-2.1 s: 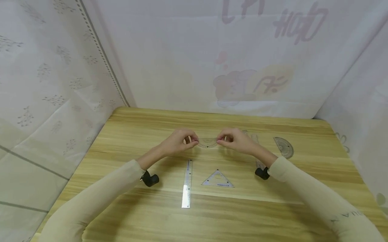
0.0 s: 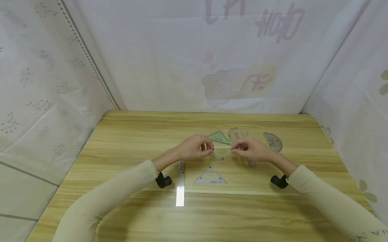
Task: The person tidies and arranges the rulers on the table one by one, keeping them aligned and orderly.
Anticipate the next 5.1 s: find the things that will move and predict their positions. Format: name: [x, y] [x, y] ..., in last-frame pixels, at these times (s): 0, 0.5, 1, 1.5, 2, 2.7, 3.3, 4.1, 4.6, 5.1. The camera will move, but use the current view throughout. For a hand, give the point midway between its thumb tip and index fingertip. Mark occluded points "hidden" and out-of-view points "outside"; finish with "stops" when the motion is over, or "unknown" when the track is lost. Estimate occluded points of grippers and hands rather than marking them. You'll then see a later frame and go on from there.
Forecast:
clear protractor: [222, 154] [226, 159] [228, 162] [234, 163] [235, 167] [239, 176] [240, 180] stops
left hand: [208, 153] [211, 157] [210, 159] [218, 161] [223, 166] [225, 173] [225, 174] stops
right hand: [228, 153] [233, 159] [236, 162] [241, 163] [242, 166] [245, 174] [247, 176] stops

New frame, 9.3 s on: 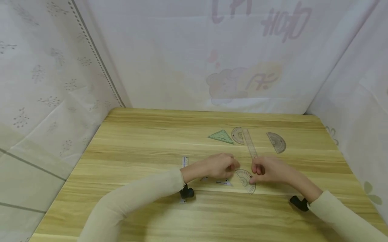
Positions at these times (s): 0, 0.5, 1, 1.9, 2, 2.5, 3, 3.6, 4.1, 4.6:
clear protractor: [246, 180] [246, 178] [249, 179] [253, 181] stops
left hand: [231, 172] [229, 177] [229, 184] [228, 182] [226, 180] [194, 167] [180, 158] [193, 146] [199, 141] [200, 141]
right hand: [249, 178] [252, 176] [253, 174] [256, 177] [256, 178] [251, 168] [240, 157] [233, 147] [227, 140] [224, 138]

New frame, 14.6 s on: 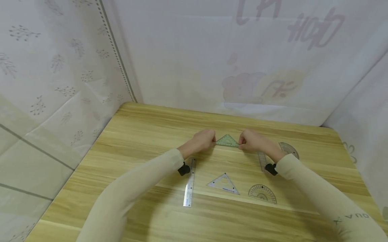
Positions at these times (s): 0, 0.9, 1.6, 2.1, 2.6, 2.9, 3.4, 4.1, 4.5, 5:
right hand: [235, 148] [228, 143] [229, 144] [228, 143] [228, 143] [228, 143] [229, 143] [228, 145] [229, 149] [229, 150]

